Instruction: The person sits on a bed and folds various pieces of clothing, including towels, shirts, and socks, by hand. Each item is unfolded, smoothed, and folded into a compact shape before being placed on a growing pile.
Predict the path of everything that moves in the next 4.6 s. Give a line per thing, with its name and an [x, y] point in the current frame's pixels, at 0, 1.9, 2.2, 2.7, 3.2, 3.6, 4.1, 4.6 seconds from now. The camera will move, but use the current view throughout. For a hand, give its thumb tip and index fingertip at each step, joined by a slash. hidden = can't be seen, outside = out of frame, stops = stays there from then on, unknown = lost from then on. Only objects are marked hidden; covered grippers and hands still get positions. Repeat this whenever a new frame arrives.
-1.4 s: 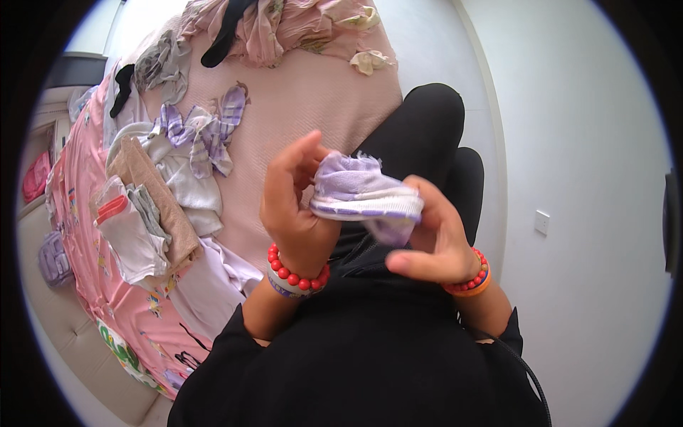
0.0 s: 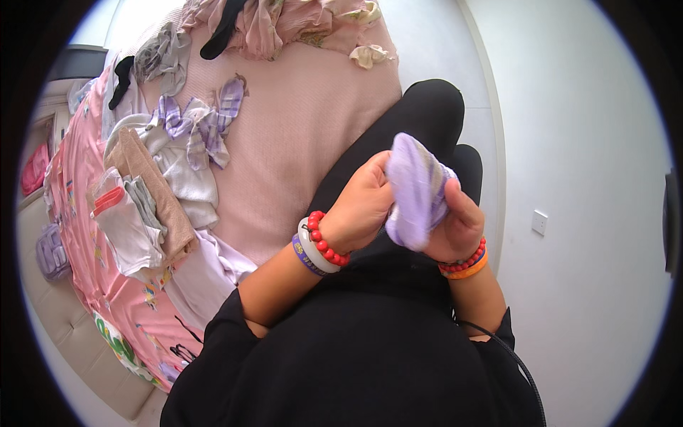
purple and white striped sock: [416, 192] [243, 167] stops
purple and white striped sock: [205, 142] [386, 169] [383, 166] [375, 185] [374, 161] [384, 171] [377, 185] [386, 195]
left hand: [403, 178]/[408, 165] [390, 197]/[380, 177] [365, 193]/[364, 182] [349, 174]/[344, 147] [371, 173]/[354, 136] [359, 179]/[365, 154] [335, 177]/[319, 139] [357, 153]/[378, 162]
right hand: [454, 177]/[405, 165] [417, 154]/[388, 143] [388, 186]/[399, 175] [393, 201]/[395, 199] [387, 165]/[394, 155] [388, 170]/[406, 171] [385, 185]/[379, 165] [411, 199]/[372, 204]

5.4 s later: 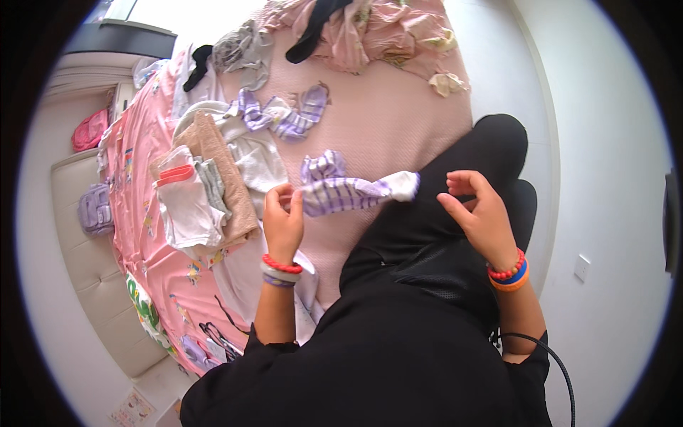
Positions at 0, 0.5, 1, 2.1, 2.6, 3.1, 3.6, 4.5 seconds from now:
purple plaid sock with white cuff: [299, 116] [309, 107] [439, 200] [419, 141] [419, 141] [390, 139] [445, 176] [447, 219]
purple plaid sock with white cuff: [251, 110] [251, 110] [251, 110] [363, 180] [459, 196] [487, 204] [478, 219] [455, 238]
left hand: [291, 190]/[291, 188] [319, 123]/[318, 113] [341, 194]/[376, 158] [308, 205]/[306, 189] [429, 249]/[428, 217] [368, 151]/[364, 141] [417, 200]/[423, 184] [424, 222]/[446, 197]
right hand: [443, 196]/[451, 181] [458, 209]/[454, 203] [504, 181]/[479, 157] [421, 181]/[378, 176] [455, 189]/[444, 181] [469, 205]/[463, 189] [473, 187]/[456, 205] [441, 230]/[442, 212]

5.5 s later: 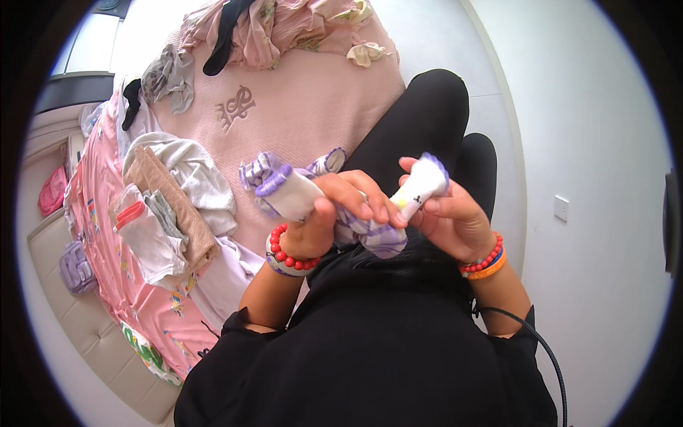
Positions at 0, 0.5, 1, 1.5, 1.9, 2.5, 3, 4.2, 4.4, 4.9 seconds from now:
purple and white striped sock: [254, 171] [254, 171] [254, 171] [254, 171] [254, 171] [254, 171] [254, 171] [254, 171] [254, 171] [304, 192]
purple and white striped sock: [318, 167] [318, 167] [318, 167] [318, 167] [318, 167] [318, 167] [318, 167] [318, 179] [319, 163] [389, 182]
purple plaid sock with white cuff: [320, 208] [391, 247] [398, 214] [381, 205] [395, 201] [400, 203] [163, 200] [183, 178] stops
purple plaid sock with white cuff: [403, 203] [387, 212] [412, 195] [399, 204] [407, 196] [411, 196] [162, 190] [191, 177] stops
left hand: [307, 204]/[359, 218] [393, 227]/[405, 235] [409, 229]/[402, 210] [382, 193]/[383, 184] [409, 202]/[395, 186] [377, 221]/[375, 227] [156, 233]/[158, 221] [265, 178]/[270, 182] [287, 174]/[295, 179] [299, 192]/[292, 192]
right hand: [430, 198]/[405, 165] [409, 225]/[412, 219] [415, 168]/[429, 162] [412, 219]/[402, 204] [426, 204]/[401, 195] [447, 145]/[439, 146] outside [366, 132]/[351, 136] [367, 159]/[353, 170] [404, 134]/[397, 154]

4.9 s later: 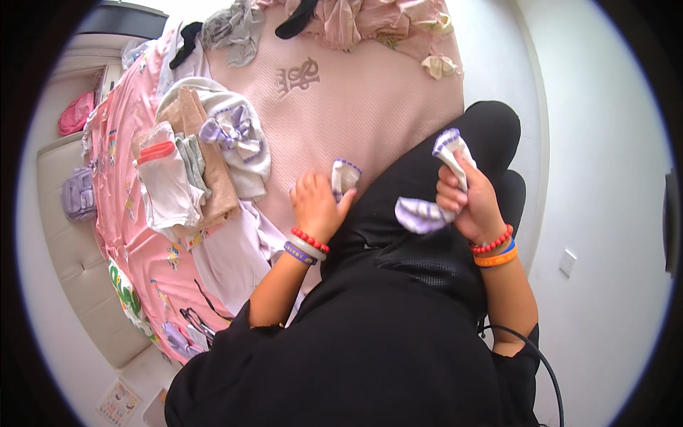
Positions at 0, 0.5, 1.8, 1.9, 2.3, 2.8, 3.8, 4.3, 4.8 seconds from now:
purple and white striped sock: [341, 179] [401, 199] [418, 239] [406, 233] [401, 231] [415, 226] [432, 226] [426, 246] [461, 226]
purple and white striped sock: [443, 192] [432, 207] [431, 246] [422, 239] [423, 233] [423, 243] [443, 227] [437, 247] [472, 230]
left hand: [340, 178]/[332, 176] [407, 212]/[408, 184] [412, 236]/[439, 210] [398, 234]/[425, 217] [397, 217]/[411, 239] [416, 202]/[426, 220] [435, 251]/[429, 234] [429, 226]/[416, 207] [473, 256]/[453, 222]
right hand: [461, 152]/[450, 168] [443, 163]/[425, 162] [433, 255]/[405, 216] [424, 245]/[411, 216] [433, 247]/[423, 221] [437, 231]/[433, 231] [449, 194]/[452, 195] [432, 248]/[433, 233] [481, 216]/[451, 225]

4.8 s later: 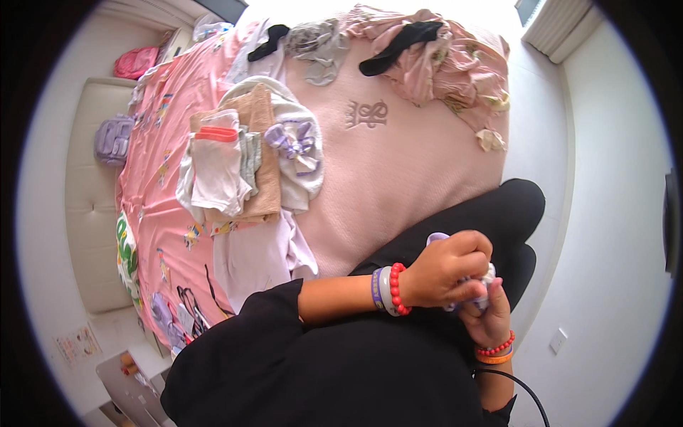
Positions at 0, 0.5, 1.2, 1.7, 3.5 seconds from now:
purple and white striped sock: [475, 283] [467, 250] [325, 193] [320, 200] [320, 200]
purple and white striped sock: [483, 288] [473, 262] [335, 194] [325, 204] [325, 204]
left hand: [485, 306]/[473, 276] [464, 278]/[442, 276] [311, 191]/[294, 204] [418, 89]/[405, 81] unknown
right hand: [495, 276]/[469, 279] [501, 255]/[477, 271] [475, 243]/[477, 218] [489, 281]/[488, 269] [537, 256]/[559, 207]

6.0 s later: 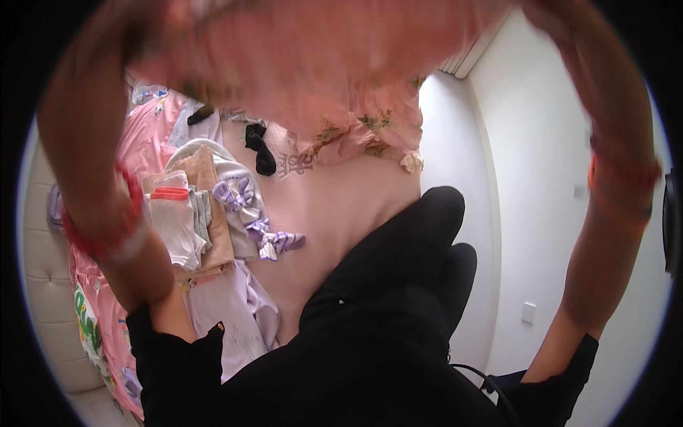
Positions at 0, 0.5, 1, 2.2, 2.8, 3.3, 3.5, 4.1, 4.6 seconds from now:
pink floral pajama pants: hidden [337, 246] [351, 248] [347, 230] [349, 237] [346, 184] [341, 188] [337, 189] [306, 98]

